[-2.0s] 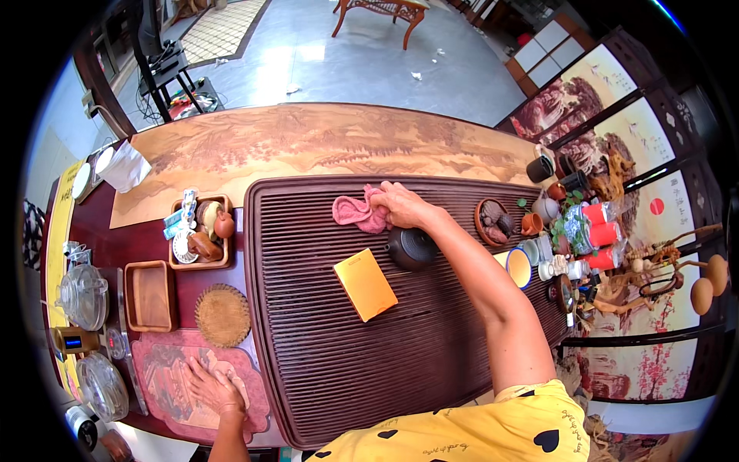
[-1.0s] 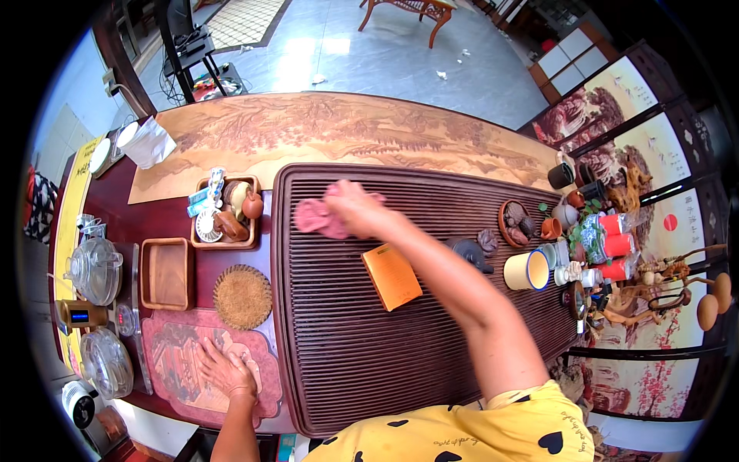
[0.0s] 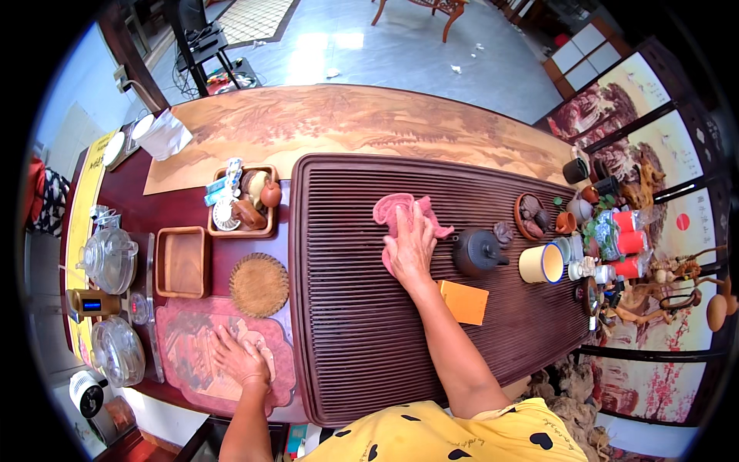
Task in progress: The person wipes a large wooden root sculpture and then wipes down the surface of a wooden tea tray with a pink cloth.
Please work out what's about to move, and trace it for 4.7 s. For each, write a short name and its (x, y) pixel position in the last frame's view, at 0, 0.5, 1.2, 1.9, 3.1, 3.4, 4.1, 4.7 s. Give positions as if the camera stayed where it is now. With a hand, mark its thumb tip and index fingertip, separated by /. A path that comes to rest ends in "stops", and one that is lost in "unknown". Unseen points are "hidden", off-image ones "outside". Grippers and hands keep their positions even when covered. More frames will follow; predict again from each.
pink cloth: (406, 219) (325, 203) (369, 215) (406, 215) (455, 220) (331, 224) (515, 329) (490, 330)
black clay teapot: (476, 253) (476, 253) (476, 253) (476, 253) (503, 259) stops
left hand: (244, 341)/(218, 326) (245, 341)/(218, 325) (242, 336)/(216, 322) (245, 337)/(218, 323) (242, 336)/(217, 323) (241, 334)/(216, 321) (310, 329)/(284, 297) (451, 317)/(454, 269)
right hand: (390, 239)/(399, 210) (312, 226)/(303, 213) (370, 227)/(367, 214) (396, 226)/(404, 204) (446, 224)/(459, 212) (329, 254)/(327, 240) (493, 348)/(504, 336) (494, 348)/(493, 336)

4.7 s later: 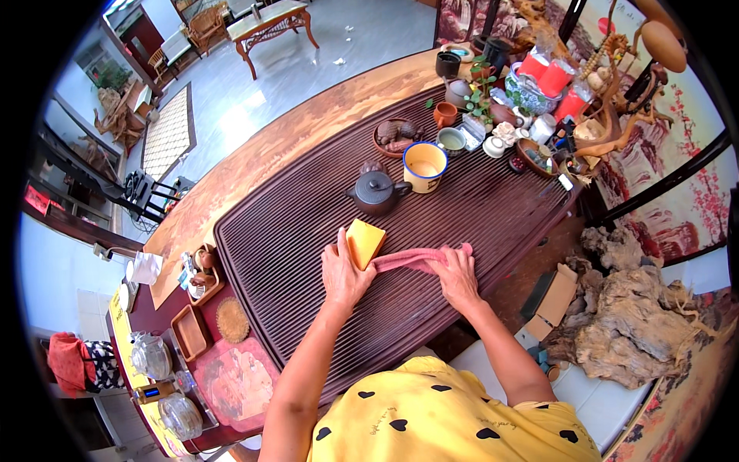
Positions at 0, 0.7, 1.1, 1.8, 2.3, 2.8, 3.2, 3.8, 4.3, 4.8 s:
pink cloth: (421, 258) (361, 261) (409, 221) (381, 223) (362, 201) (309, 252) (345, 203) (254, 299) (256, 279) (293, 336)
flat yellow-orange box: (365, 243) (271, 224) stops
black clay teapot: (375, 193) (375, 193) (375, 193) (348, 201) (306, 190) stops
left hand: (371, 267)/(339, 229) (294, 240)/(261, 220) (337, 226)/(314, 211) (319, 206)/(325, 206) (279, 200)/(283, 201) (253, 286)/(256, 278) (262, 404)/(262, 397) (266, 389)/(260, 380) (284, 391)/(271, 382) (289, 393)/(274, 383)
right hand: (441, 272)/(429, 261) (386, 272)/(381, 262) (405, 215)/(418, 189) (384, 249)/(383, 221) (368, 223)/(366, 201) (326, 264)/(302, 244) (358, 219)/(351, 204) (276, 319)/(257, 313) (268, 289)/(252, 272) (314, 361)/(298, 357)

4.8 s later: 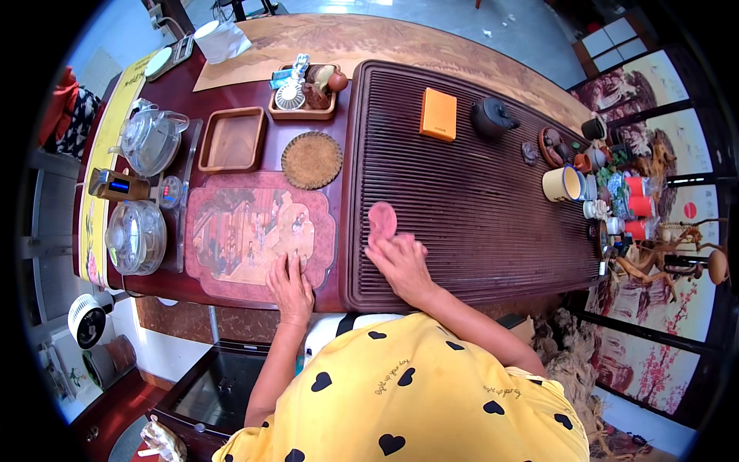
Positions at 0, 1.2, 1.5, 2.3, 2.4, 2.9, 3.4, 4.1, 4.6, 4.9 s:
pink cloth: (383, 224) (474, 250) (392, 246) (523, 216) (530, 214) (401, 182) (507, 202) (375, 170) (466, 197) (378, 169)
left hand: (302, 277)/(295, 257) (337, 271)/(327, 241) (385, 288)/(393, 250) (520, 218)/(530, 197) (531, 227)/(541, 203) (395, 198)/(409, 178) (502, 220)/(513, 202) (369, 174)/(368, 162) (469, 196)/(466, 183) (384, 180)/(384, 163)
right hand: (387, 262)/(373, 248) (456, 254)/(469, 238) (486, 266)/(496, 249) (522, 277)/(529, 268) stops

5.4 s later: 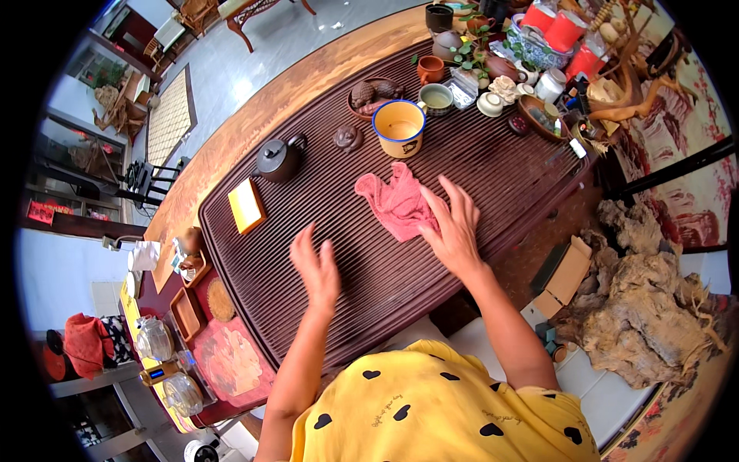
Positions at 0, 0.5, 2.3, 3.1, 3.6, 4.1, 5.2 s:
pink cloth: (397, 202) (400, 211) (476, 153) (434, 158) (418, 156) (433, 159) (362, 187)
yellow enamel mug with blue rim: (398, 128) (398, 128) (398, 128) (398, 128) (398, 128) (398, 128) (303, 213)
left hand: (326, 243)/(311, 227) (297, 274)/(278, 264) (294, 362)/(275, 349) (302, 378)/(283, 365) (304, 367)/(306, 350) (383, 218)/(376, 198) (313, 255)/(329, 263)
right hand: (421, 226)/(426, 188) (398, 236)/(385, 223) (467, 164)/(463, 151) (439, 171)/(428, 156) (414, 179)/(405, 158) (437, 188)/(430, 170) (353, 201)/(341, 195)

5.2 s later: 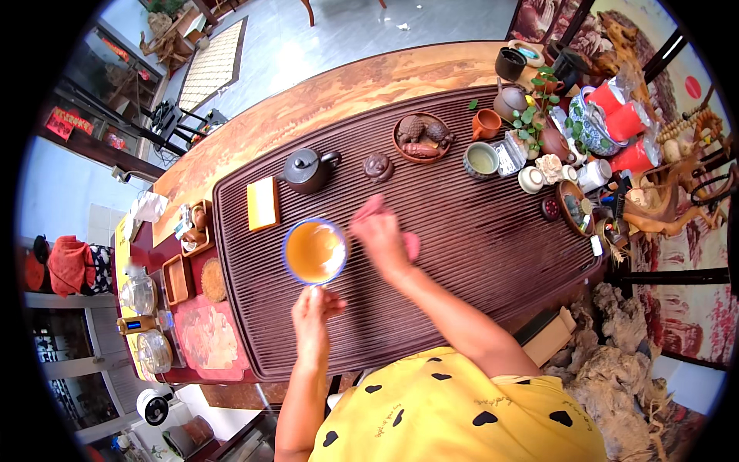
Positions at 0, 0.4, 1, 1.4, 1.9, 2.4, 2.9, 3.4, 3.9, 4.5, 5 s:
pink cloth: (378, 223) (388, 216) (382, 223) (341, 235) (435, 212) (320, 253) (373, 226) (404, 211) (364, 241) (425, 216) (466, 208)
yellow enamel mug with blue rim: (315, 251) (240, 294) (240, 274) stops
left hand: (315, 286)/(328, 296) (246, 315)/(257, 322) (247, 293)/(259, 298) (274, 317)/(279, 317) outside outside (286, 350)/(276, 340) (296, 344)/(280, 336) (294, 346)/(279, 339) (287, 341)/(272, 338) (285, 337)/(268, 334)
right hand: (365, 234)/(355, 226) (381, 232)/(376, 228) (376, 232)/(370, 228) (335, 256)/(331, 241) (414, 218)/(418, 206) (325, 264)/(320, 259) (377, 238)/(371, 225) (393, 223)/(389, 212) (377, 265)/(367, 250) (435, 237)/(429, 221) (473, 232)/(469, 217)

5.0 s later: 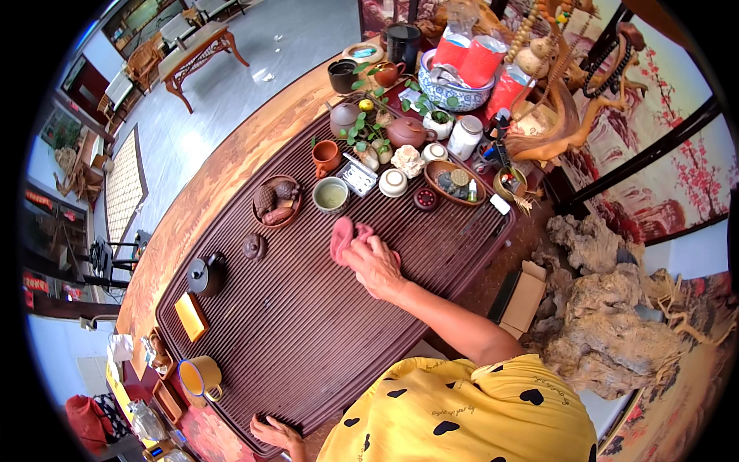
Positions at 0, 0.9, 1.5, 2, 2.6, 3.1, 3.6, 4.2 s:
pink cloth: (349, 240) (473, 231) (435, 247) (333, 342) (325, 368) (275, 421) (278, 392) (286, 383)
left hand: (265, 413)/(253, 416) (288, 396)/(270, 391) (309, 384)/(296, 370) (304, 402)/(290, 390) (294, 455)/(277, 453) (290, 416)/(259, 412) (282, 387)/(266, 381) (311, 385)/(296, 368)
right hand: (366, 258)/(355, 248) (468, 244)/(464, 230) (449, 261)/(442, 236) (361, 342)/(351, 336) (342, 371)/(321, 372) (303, 382)/(282, 380) (398, 353)/(384, 343) (431, 305)/(429, 296)

